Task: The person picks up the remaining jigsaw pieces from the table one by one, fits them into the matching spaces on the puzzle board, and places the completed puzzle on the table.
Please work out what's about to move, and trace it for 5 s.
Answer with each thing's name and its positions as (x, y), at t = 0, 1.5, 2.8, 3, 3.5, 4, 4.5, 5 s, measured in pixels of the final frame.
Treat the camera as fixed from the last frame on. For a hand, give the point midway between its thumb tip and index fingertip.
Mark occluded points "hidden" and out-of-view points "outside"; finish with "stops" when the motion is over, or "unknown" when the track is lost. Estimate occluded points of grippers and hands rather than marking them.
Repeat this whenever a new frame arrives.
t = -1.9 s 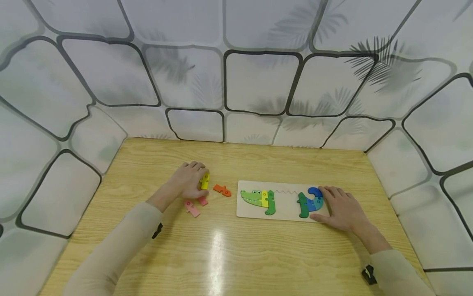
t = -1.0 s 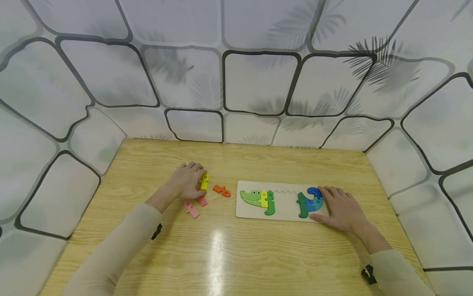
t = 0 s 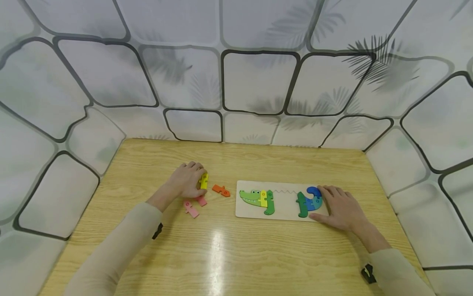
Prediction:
yellow puzzle piece: (204, 182) (208, 181) (218, 184) (220, 186) (227, 187) (238, 189) (245, 191) (252, 193)
left hand: (206, 181) (210, 181) (219, 184) (222, 185) (229, 187) (239, 189) (247, 190) (254, 192)

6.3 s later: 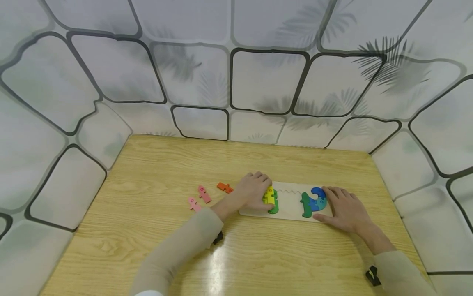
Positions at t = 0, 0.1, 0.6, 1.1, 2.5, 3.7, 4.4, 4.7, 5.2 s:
yellow puzzle piece: (271, 196) (271, 196) (275, 197) (277, 197) (280, 197) stops
left hand: (272, 195) (273, 195) (276, 196) (278, 197) (282, 197) stops

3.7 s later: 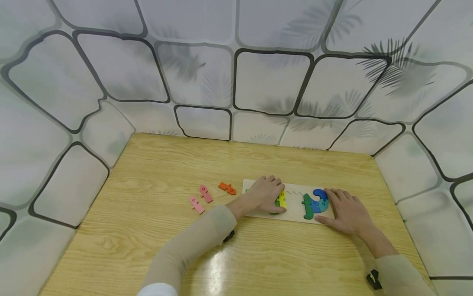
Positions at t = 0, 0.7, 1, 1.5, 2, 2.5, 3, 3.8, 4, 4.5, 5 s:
left hand: (284, 200) (283, 200) (283, 201) (282, 201) (283, 201) (283, 202) (283, 201) (274, 197) (268, 196) (257, 194) (244, 193)

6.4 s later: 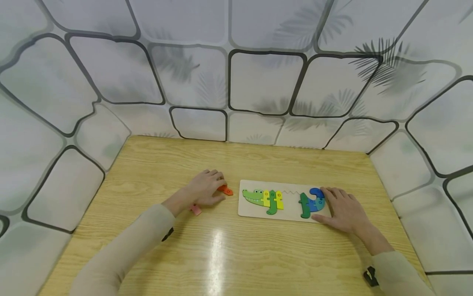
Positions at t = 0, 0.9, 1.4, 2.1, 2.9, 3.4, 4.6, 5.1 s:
left hand: (226, 190) (227, 190) (226, 191) (224, 194) (220, 201) (223, 202) (229, 198) (230, 197)

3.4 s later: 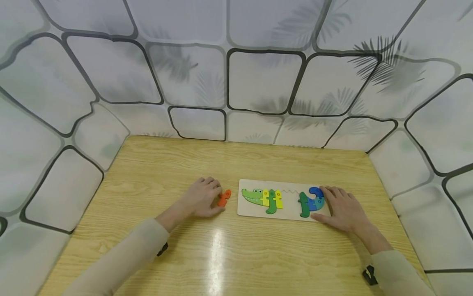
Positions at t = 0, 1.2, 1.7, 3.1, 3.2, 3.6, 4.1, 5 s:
orange puzzle piece: (225, 198) (227, 198) (227, 198) (235, 195) (236, 195) (242, 196) (250, 197) (264, 197)
left hand: (222, 202) (228, 197) (229, 197) (237, 194) (238, 194) (243, 195) (252, 195) (265, 197)

